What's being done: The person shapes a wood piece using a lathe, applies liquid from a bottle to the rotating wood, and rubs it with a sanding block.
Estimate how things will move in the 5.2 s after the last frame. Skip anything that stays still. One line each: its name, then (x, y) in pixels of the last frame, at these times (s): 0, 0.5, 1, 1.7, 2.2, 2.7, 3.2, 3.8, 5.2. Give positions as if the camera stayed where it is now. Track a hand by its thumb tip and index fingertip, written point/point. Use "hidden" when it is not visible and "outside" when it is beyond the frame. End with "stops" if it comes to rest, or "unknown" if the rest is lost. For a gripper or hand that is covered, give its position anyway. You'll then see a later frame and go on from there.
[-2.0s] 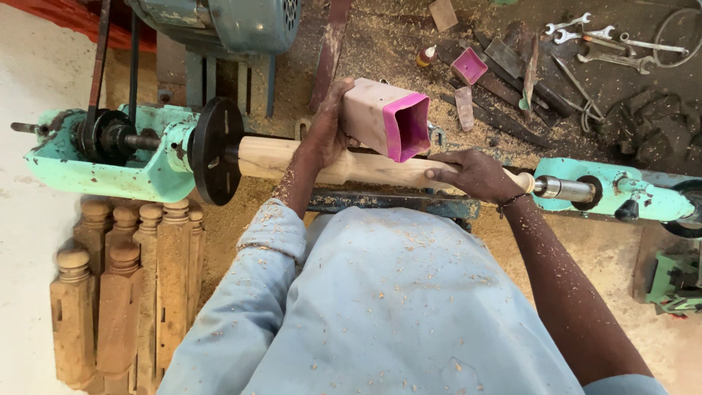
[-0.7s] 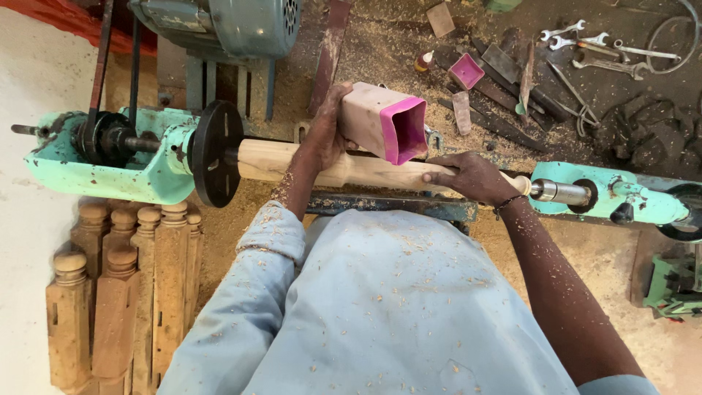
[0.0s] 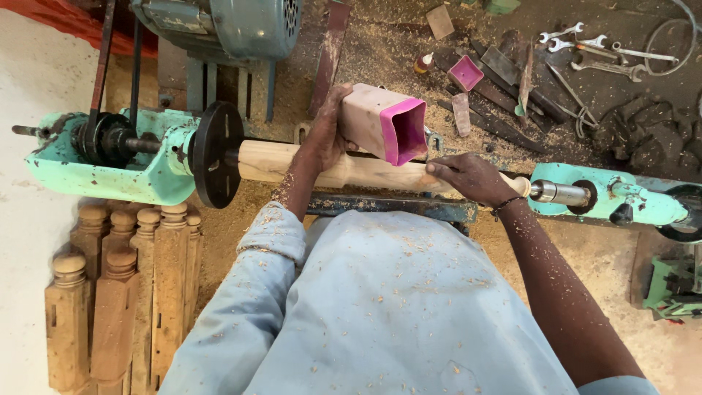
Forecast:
right hand: (431, 168)/(433, 168) (432, 170)/(434, 169) (433, 170)/(432, 168) (445, 184)/(439, 164) (439, 182)/(435, 165) (436, 178)/(434, 167) (433, 180)/(434, 170) (430, 182)/(434, 171) (429, 194)/(430, 167)

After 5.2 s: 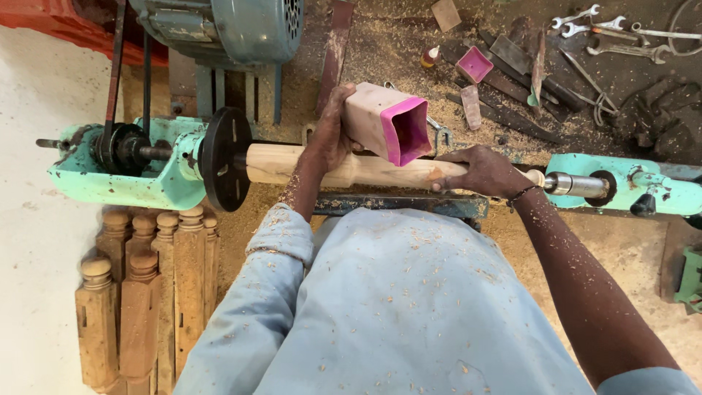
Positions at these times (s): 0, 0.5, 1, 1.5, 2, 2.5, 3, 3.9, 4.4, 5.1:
pink rectangular plastic container: (387, 123) (388, 124) (388, 124) (387, 124) (388, 124) (387, 125) (386, 124) (383, 123) (406, 116) outside
left hand: (349, 85)/(361, 89) (350, 86)/(362, 90) (351, 86)/(366, 91) (348, 87)/(363, 91) (349, 86)/(365, 93) (349, 87)/(362, 90) (349, 86)/(367, 94) (344, 85)/(364, 93) (364, 82)/(388, 95) (367, 124)/(354, 118)
right hand: (435, 191)/(436, 163) (433, 185)/(440, 167) (433, 182)/(441, 168) (434, 165)/(440, 170) (433, 170)/(440, 170) (433, 177)/(439, 167) (432, 182)/(439, 167) (514, 114)/(505, 122) (438, 163)/(467, 97) (442, 15)/outside

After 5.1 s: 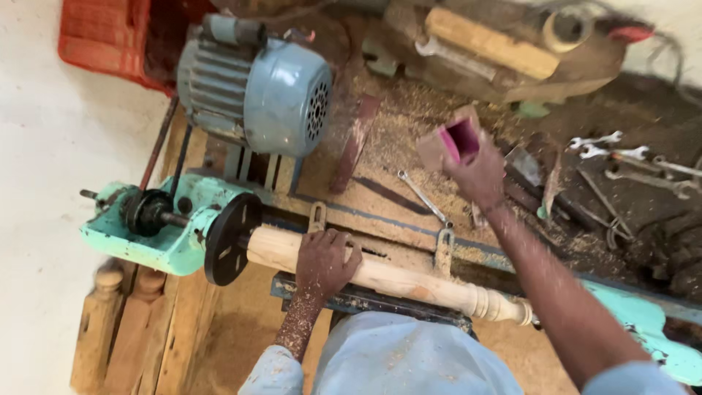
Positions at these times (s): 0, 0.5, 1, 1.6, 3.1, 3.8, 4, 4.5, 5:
pink rectangular plastic container: (452, 142) (432, 123) (425, 132) stops
left hand: (354, 247)/(344, 235) (358, 257)/(347, 247) (351, 253)/(341, 256) (353, 260)/(339, 262) (348, 252)/(335, 257) stops
right hand: (444, 155)/(470, 133) (422, 131)/(438, 102) (447, 212)/(445, 204) (396, 324)/(427, 294) (424, 305)/(431, 277) (422, 317)/(428, 279) (411, 318)/(418, 283) (404, 310)/(423, 280) (415, 291)/(421, 283)

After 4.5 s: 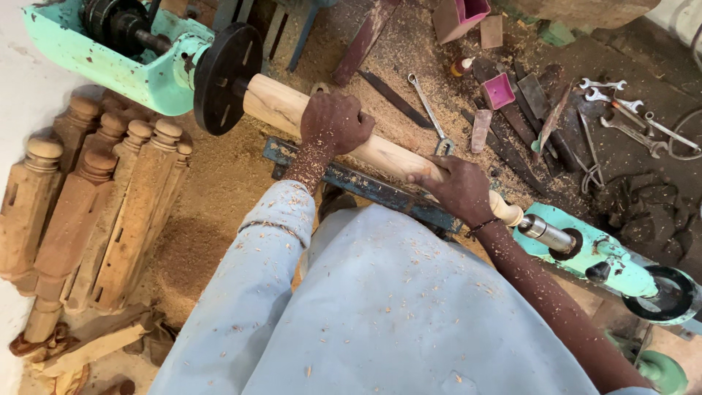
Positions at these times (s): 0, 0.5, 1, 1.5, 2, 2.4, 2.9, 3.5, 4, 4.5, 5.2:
right hand: (408, 182)/(429, 163) (421, 169)/(425, 170) (435, 171)/(429, 165) (433, 189)/(428, 167) (450, 153)/(438, 156) (420, 195)/(430, 167) (422, 185)/(430, 168) (424, 180)/(430, 169) (426, 176)/(428, 171) (428, 171)/(425, 175) (474, 133)/(470, 115)

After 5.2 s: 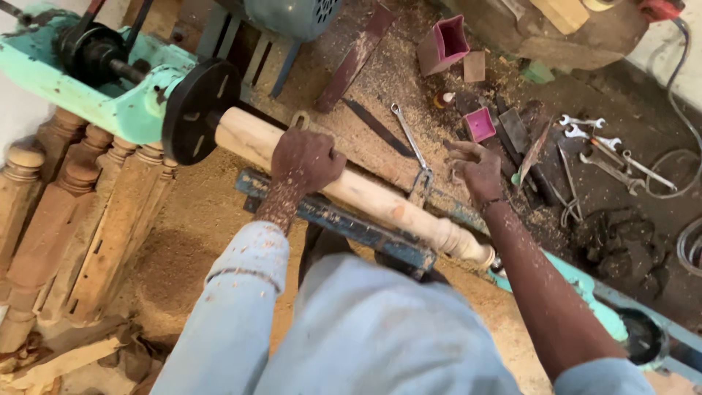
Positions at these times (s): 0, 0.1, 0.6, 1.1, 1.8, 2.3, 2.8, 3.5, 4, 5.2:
small glue bottle with white nozzle: (443, 100) (443, 100) (449, 110) (486, 144) (425, 289) (406, 288) (405, 286) (398, 284) (396, 280) (397, 277)
left hand: (338, 151)/(323, 155) (338, 154)/(324, 156) (342, 165)/(330, 169) (336, 163)/(322, 162) stops
right hand: (458, 163)/(455, 144) (459, 146)/(463, 134) (439, 114)/(450, 108) (483, 144)/(499, 125) (441, 280)/(442, 257) (420, 273)/(427, 262) (416, 267)/(425, 261) (409, 264)/(426, 257) (408, 262)/(425, 253) (409, 258)/(427, 250)

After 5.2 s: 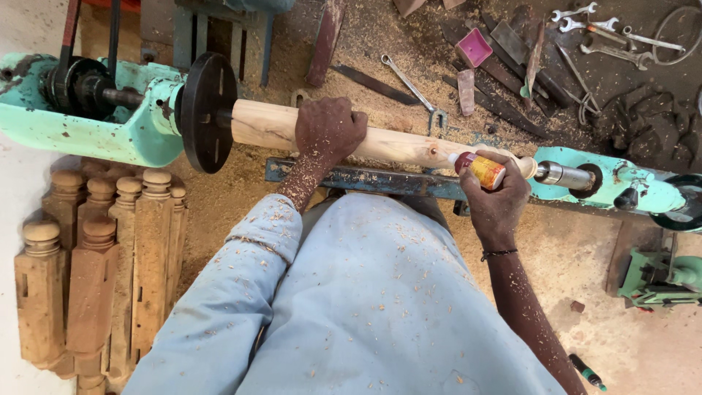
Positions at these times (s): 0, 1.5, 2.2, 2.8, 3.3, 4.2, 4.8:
right hand: (466, 169)/(479, 156) (463, 171)/(477, 156) (464, 173)/(476, 158) (464, 172)/(475, 159) (464, 173)/(478, 160) (464, 167)/(477, 154) (487, 162)/(490, 151)

